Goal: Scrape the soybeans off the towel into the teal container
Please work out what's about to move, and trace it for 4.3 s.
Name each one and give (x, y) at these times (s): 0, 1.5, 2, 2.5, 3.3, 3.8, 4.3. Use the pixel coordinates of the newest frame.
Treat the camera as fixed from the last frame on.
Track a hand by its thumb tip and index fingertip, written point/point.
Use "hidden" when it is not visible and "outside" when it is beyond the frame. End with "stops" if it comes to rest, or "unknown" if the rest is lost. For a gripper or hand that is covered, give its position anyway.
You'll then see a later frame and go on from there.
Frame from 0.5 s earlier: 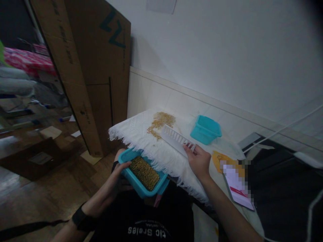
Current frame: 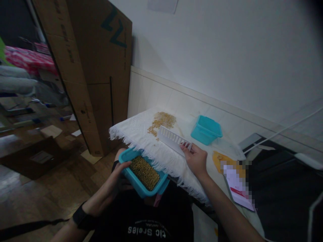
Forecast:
white slotted plastic scraper: (174, 141) (170, 147) (176, 139) (174, 142) (175, 148) (171, 147) (166, 147)
right hand: (181, 145)/(181, 149) (178, 149)/(178, 151) (182, 143)/(182, 149) (180, 145)/(181, 150) (182, 151)/(182, 157) (179, 152)/(179, 155) (174, 151)/(174, 155)

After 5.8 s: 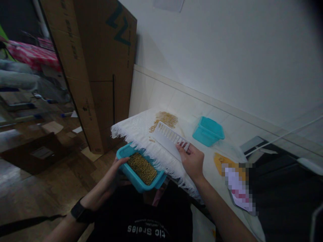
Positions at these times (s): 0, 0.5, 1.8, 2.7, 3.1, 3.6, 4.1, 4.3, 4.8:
teal container with soybeans: (141, 169) (141, 169) (137, 165) stops
white slotted plastic scraper: (170, 140) (167, 141) (165, 146) (175, 145) (185, 141) (178, 137) (172, 137) (171, 138) (172, 141)
right hand: (177, 145)/(176, 149) (173, 144)/(173, 148) (171, 150)/(171, 157) (180, 148)/(180, 151) (190, 141)/(191, 144) (182, 140)/(182, 143) (176, 140)/(176, 146) (176, 142)/(176, 147) (178, 146)/(179, 153)

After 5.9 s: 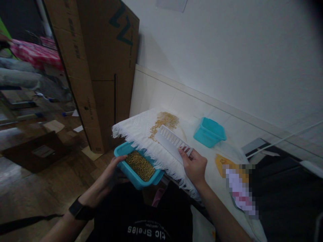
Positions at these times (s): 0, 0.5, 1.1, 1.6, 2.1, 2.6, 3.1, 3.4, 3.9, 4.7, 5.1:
white slotted plastic scraper: (173, 143) (169, 144) (164, 150) (172, 147) (181, 139) (169, 135) (167, 136) (171, 139) (170, 140) (167, 137) (169, 136)
right hand: (180, 149)/(180, 155) (176, 149)/(177, 155) (172, 153)/(172, 155) (177, 149)/(177, 151) (185, 139)/(186, 142) (174, 137)/(175, 141) (173, 140)/(174, 143) (177, 142)/(178, 146) (177, 143)/(178, 147) (175, 141)/(175, 143) (175, 139)/(175, 141)

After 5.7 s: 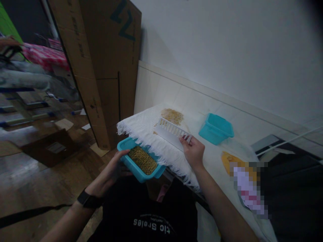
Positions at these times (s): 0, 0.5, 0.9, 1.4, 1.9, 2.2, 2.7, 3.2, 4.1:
white slotted plastic scraper: (173, 134) (173, 135) (167, 134) (167, 133) (170, 132) (171, 133) (171, 135) (170, 135) (161, 133)
right hand: (179, 136)/(180, 141) (179, 137)/(180, 141) (174, 137)/(175, 139) (173, 136)/(174, 139) (177, 135)/(177, 137) (177, 135)/(178, 139) (177, 136)/(179, 141) (177, 137)/(178, 142) (168, 137)/(169, 139)

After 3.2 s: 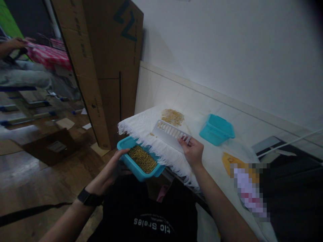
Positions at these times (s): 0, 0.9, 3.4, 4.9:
white slotted plastic scraper: (171, 135) (162, 133) (173, 133) (169, 136)
right hand: (177, 138)/(179, 142) (169, 137)/(170, 139) (179, 135)/(180, 136) (176, 137)/(178, 139)

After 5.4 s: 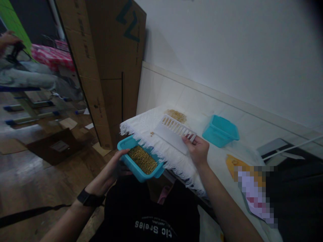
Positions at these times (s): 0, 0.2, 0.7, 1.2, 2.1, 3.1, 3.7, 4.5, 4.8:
white slotted plastic scraper: (175, 133) (175, 134) (174, 134) (172, 135) (167, 134) (160, 139) (164, 137) (182, 138) (192, 136)
right hand: (180, 136)/(182, 137) (180, 136)/(182, 137) (179, 135)/(181, 138) (178, 137)/(179, 139) (172, 136)/(173, 138) (167, 141)/(169, 147) (169, 141)/(170, 146) (188, 138)/(189, 140) (198, 137)/(199, 139)

